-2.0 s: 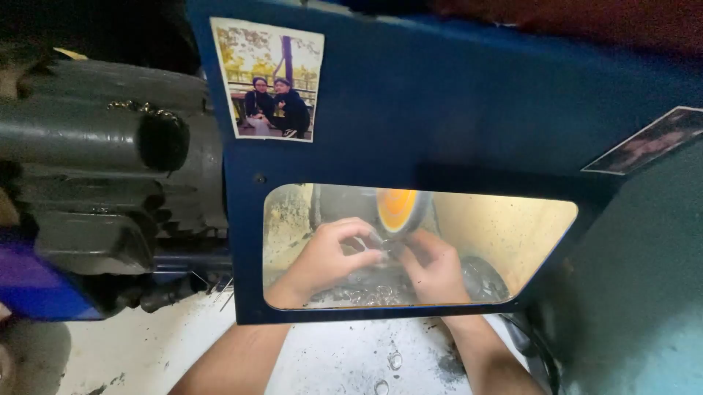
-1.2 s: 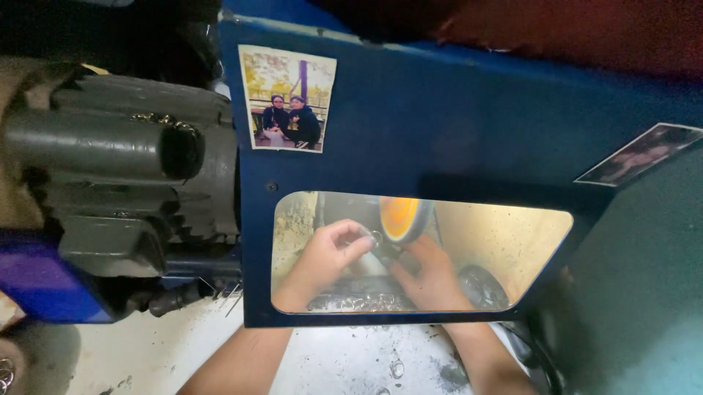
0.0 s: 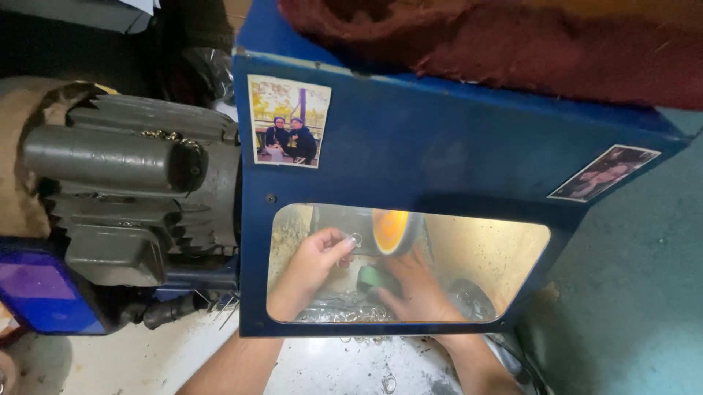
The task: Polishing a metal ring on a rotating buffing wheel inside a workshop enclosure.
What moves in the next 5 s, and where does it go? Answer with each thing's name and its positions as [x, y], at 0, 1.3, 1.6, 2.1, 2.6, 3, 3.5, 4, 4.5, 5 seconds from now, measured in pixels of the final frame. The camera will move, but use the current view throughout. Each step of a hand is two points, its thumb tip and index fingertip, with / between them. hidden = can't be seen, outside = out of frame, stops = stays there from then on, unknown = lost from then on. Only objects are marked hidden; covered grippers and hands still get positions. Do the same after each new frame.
silver metal ring: [355, 239] [370, 251] [386, 259] [391, 263] [388, 262] [386, 262] [385, 267] [382, 264] [383, 255] [386, 263]
left hand: [352, 241]/[350, 254] [363, 248]/[365, 260] [379, 255]/[385, 268] [388, 263]/[394, 274] [384, 265]/[391, 273] [384, 270]/[386, 273] [382, 272]/[382, 272] [375, 268]/[378, 265] [380, 257]/[381, 263] [379, 268]/[378, 274]
right hand: [378, 290]/[370, 264] [375, 280]/[377, 254] [385, 267]/[381, 260] [393, 272]/[393, 263] [388, 269]/[386, 260] [388, 268]/[382, 261] [391, 265]/[384, 262] [384, 269]/[383, 256] [383, 257]/[373, 259] [385, 265]/[383, 257]

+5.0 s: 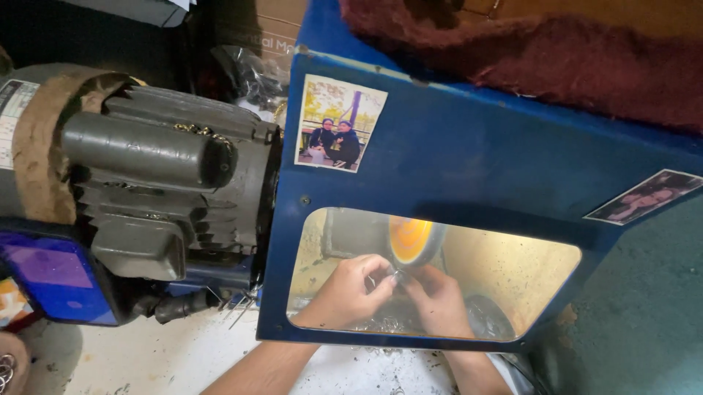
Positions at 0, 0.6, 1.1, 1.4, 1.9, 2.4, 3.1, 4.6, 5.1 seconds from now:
silver metal ring: [399, 274] [394, 269] [395, 271] [389, 271] [389, 270] [388, 270] [391, 264] [369, 254] [366, 255]
left hand: [393, 279]/[391, 285] [389, 269]/[395, 279] [390, 271]/[393, 279] [385, 274]/[392, 270] [385, 269]/[386, 269] [384, 272]/[388, 282] [386, 261]/[393, 269] [362, 251]/[363, 267] [357, 252]/[354, 267]
right hand: [398, 276]/[395, 268] [395, 276]/[394, 270] [398, 278]/[399, 272] [388, 279]/[391, 275] [390, 284]/[388, 271] [392, 282]/[393, 272] [395, 264]/[387, 269] [389, 289]/[380, 269] [404, 295]/[389, 274]

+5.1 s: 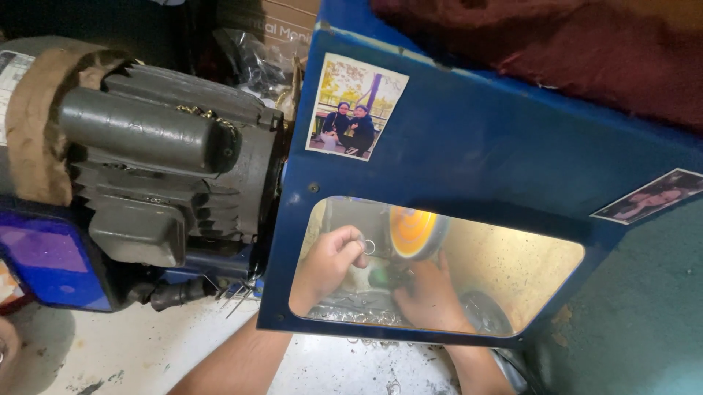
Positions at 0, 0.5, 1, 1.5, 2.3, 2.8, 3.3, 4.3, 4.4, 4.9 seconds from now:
silver metal ring: [368, 247] [365, 243] [367, 243] [383, 253] [396, 265] stops
green polishing compound block: [382, 278] [407, 267] [415, 268] [393, 272] hidden hidden hidden hidden hidden hidden
left hand: [359, 244]/[356, 258] [356, 240]/[355, 255] [359, 241]/[357, 256] [376, 252]/[376, 261] [396, 269]/[388, 277] [395, 269]/[397, 266] [399, 277]/[395, 272] [397, 270]/[398, 275] stops
right hand: [403, 289]/[388, 268] [399, 270]/[405, 239] [404, 267]/[409, 243] [390, 278]/[387, 262] [400, 273]/[395, 268] [398, 271]/[387, 267] [401, 269]/[388, 274] [402, 271]/[395, 262] stops

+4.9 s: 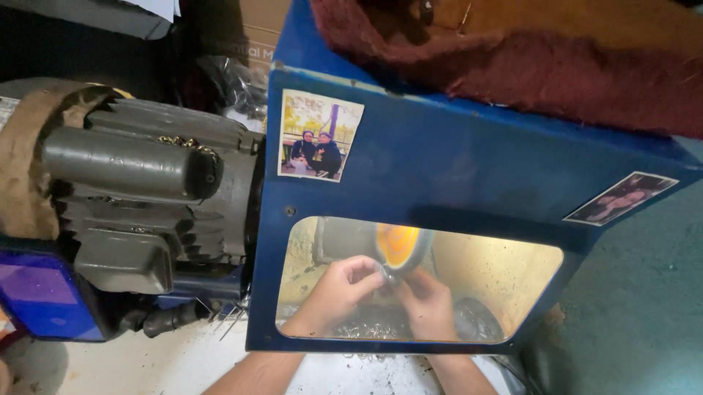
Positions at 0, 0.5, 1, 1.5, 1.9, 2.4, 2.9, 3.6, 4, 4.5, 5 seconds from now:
silver metal ring: [389, 274] [390, 275] [390, 271] [389, 271] [394, 288] [393, 279] [388, 272] [392, 282] [391, 275] [388, 285] [391, 279]
left hand: [386, 275]/[390, 283] [390, 274]/[389, 278] [387, 272]/[388, 287] [387, 269]/[390, 285] [389, 292]/[389, 295] [389, 281]/[389, 287] stops
right hand: [389, 278]/[388, 270] [392, 275]/[384, 271] [389, 280]/[385, 273] [390, 278]/[387, 271] [397, 295]/[393, 285] [392, 284]/[381, 277] [389, 271]/[379, 273] [389, 289]/[390, 279] [392, 279]/[394, 274] [387, 292]/[389, 283] [386, 288]/[389, 285]

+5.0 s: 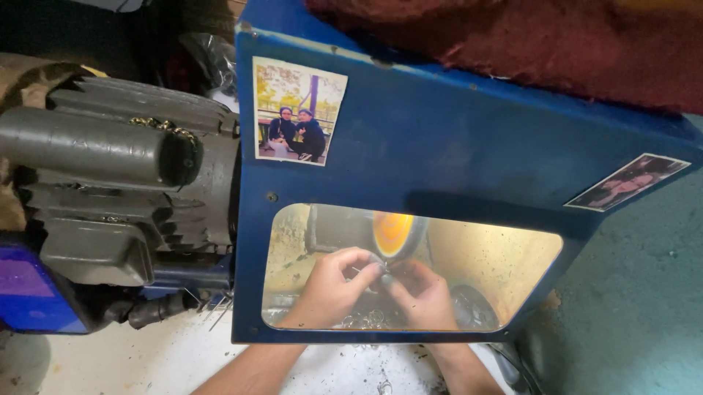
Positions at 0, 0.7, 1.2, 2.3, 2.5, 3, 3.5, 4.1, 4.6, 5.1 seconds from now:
silver metal ring: [386, 267] [390, 261] [394, 269] [391, 264] [394, 271] [369, 255] [361, 248] [358, 244] [369, 258] [385, 271]
green polishing compound block: hidden hidden hidden hidden hidden hidden [374, 280] [402, 267] [379, 277] hidden
left hand: [379, 265]/[386, 271] [385, 263]/[389, 266] [382, 278]/[388, 276] [383, 270]/[386, 267] [391, 285]/[391, 269] [367, 263]/[368, 258] [356, 255]/[362, 249] [355, 247]/[355, 243] [369, 262]/[370, 265] [383, 273]/[381, 273]
right hand: [380, 276]/[384, 273] [391, 266]/[394, 260] [392, 279]/[393, 273] [393, 273]/[397, 269] [393, 284]/[397, 279] [373, 283]/[374, 262] [371, 290]/[371, 268] [384, 267]/[383, 249] [369, 284]/[375, 266] [380, 280]/[385, 273]

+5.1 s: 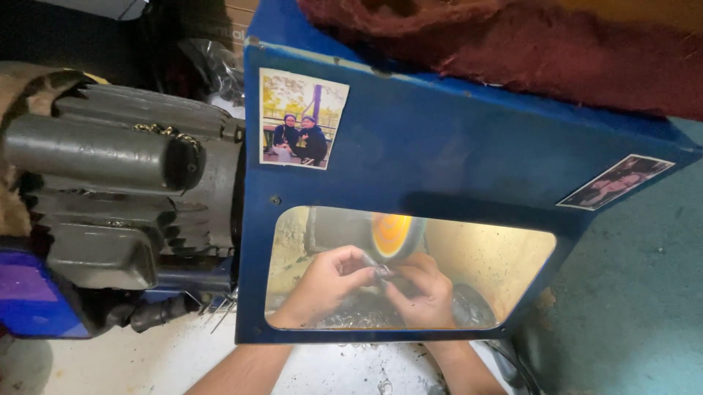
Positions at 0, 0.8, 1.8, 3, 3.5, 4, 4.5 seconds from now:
right hand: [379, 279]/[384, 272] [393, 270]/[397, 265] [394, 274]/[397, 269] [393, 270]/[398, 263] [391, 282]/[393, 280] [381, 280]/[377, 272] [383, 263]/[378, 259]

